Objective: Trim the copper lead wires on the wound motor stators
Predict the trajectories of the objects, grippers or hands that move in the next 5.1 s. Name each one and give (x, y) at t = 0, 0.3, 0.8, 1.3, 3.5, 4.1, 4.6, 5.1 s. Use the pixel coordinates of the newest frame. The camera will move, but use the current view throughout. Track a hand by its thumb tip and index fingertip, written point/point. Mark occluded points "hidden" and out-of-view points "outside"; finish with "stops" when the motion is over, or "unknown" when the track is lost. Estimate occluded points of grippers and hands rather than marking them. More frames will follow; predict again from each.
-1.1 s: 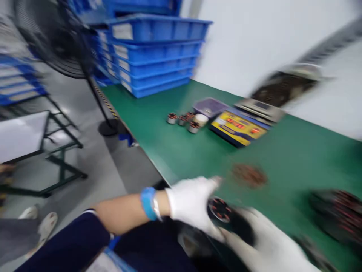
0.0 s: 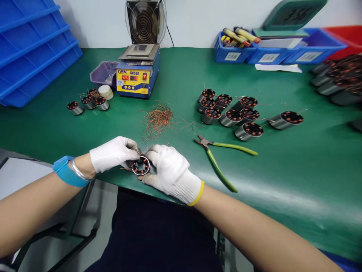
copper-wound motor stator: (141, 165) (141, 165) (141, 165) (140, 165) (131, 167) (132, 173) (129, 171) (130, 167)
left hand: (142, 158)/(139, 158) (143, 158)/(139, 158) (137, 168)/(138, 151) (137, 174)/(135, 161) (138, 187)/(132, 138) (136, 182)/(108, 150) (137, 177)/(108, 146) (137, 170)/(111, 138)

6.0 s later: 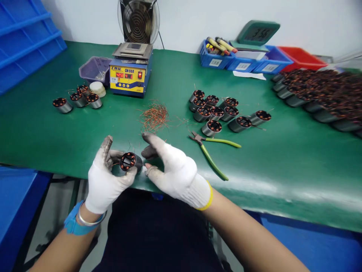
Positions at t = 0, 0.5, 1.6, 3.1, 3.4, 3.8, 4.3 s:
copper-wound motor stator: (130, 162) (135, 165) (134, 164) (141, 165) (140, 163) (140, 163) (101, 172)
left hand: (134, 165)/(110, 136) (142, 169)/(116, 138) (142, 168)/(117, 140) (126, 130)/(127, 129) (135, 130)/(134, 135) (145, 176)/(138, 153) (113, 174)/(100, 159)
right hand: (149, 166)/(141, 136) (154, 162)/(139, 139) (147, 129)/(145, 134) (143, 176)/(138, 156) (142, 176)/(138, 155) (161, 202)/(156, 170) (126, 188)/(118, 152)

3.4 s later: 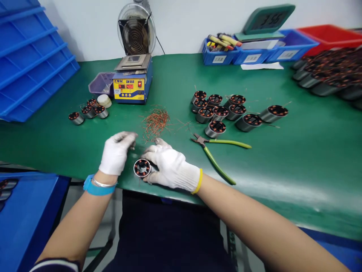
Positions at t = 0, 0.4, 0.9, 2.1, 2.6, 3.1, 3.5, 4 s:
copper-wound motor stator: (142, 168) (142, 168) (105, 176) (141, 169) stops
green-handled wire cutters: (212, 149) (212, 149) (212, 149) (209, 147) (199, 148) (193, 154) (193, 157) (174, 160)
left hand: (134, 138)/(134, 142) (147, 180)/(139, 158) (116, 178)/(106, 165) (143, 156)/(148, 141) (142, 155)/(146, 137) stops
right hand: (143, 181)/(140, 160) (162, 207)/(157, 175) (129, 192)/(122, 158) (223, 167)/(219, 153) (210, 162)/(202, 142) (205, 168)/(194, 146) (203, 171)/(191, 150) (190, 172)/(172, 148)

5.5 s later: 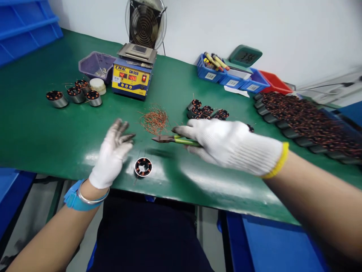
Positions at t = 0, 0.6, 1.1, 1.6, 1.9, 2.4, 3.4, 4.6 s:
copper-wound motor stator: (143, 167) (142, 169) hidden hidden hidden hidden hidden (305, 164)
green-handled wire cutters: (180, 140) (209, 152) stops
left hand: (133, 143)/(122, 118) (116, 148)/(99, 129) (147, 136)/(125, 109) (146, 115)/(124, 101) (154, 111)/(139, 101) (156, 110)/(143, 100) (175, 126)/(164, 99) (209, 150)/(193, 123)
right hand: (185, 148)/(177, 135) (146, 181)/(142, 169) unknown

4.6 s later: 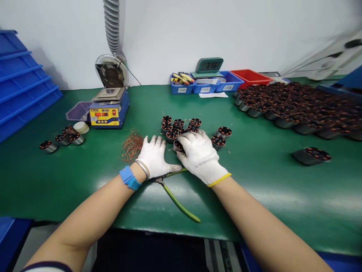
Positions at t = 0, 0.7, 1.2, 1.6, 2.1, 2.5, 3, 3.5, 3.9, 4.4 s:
copper-wound motor stator: (77, 138) (75, 137) (112, 195) (113, 195) (113, 194) (111, 196) (112, 195) (114, 198) (115, 198) (117, 200)
left hand: (182, 165)/(166, 141) (82, 141)/(78, 141) unknown
right hand: (181, 151)/(179, 140) (158, 194)/(148, 183) (129, 205)/(129, 186) (130, 181)/(134, 184) (126, 185)/(128, 190) (112, 215)/(115, 185) (120, 199)/(125, 199) (125, 192)/(131, 193) (123, 192)/(131, 203) (129, 190)/(136, 202)

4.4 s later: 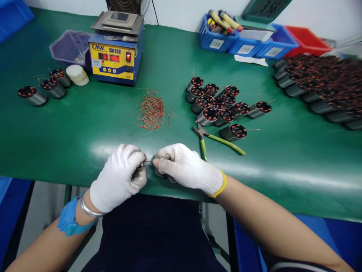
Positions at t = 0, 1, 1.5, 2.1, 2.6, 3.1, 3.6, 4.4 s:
copper-wound motor stator: (137, 169) (134, 168) (137, 185) (139, 176) (128, 176) (122, 161) (121, 156) (122, 155)
green-handled wire cutters: (210, 141) (210, 141) (210, 141) (210, 141) (210, 141) (210, 141) (208, 152) (160, 182)
left hand: (139, 165)/(144, 163) (124, 151)/(138, 146) unknown
right hand: (155, 161)/(162, 173) (152, 170)/(154, 177) (151, 180)/(156, 183) (153, 176)/(155, 179) (147, 175)/(146, 172) (194, 171)/(202, 153) (216, 163)/(211, 146) (156, 204)/(157, 189)

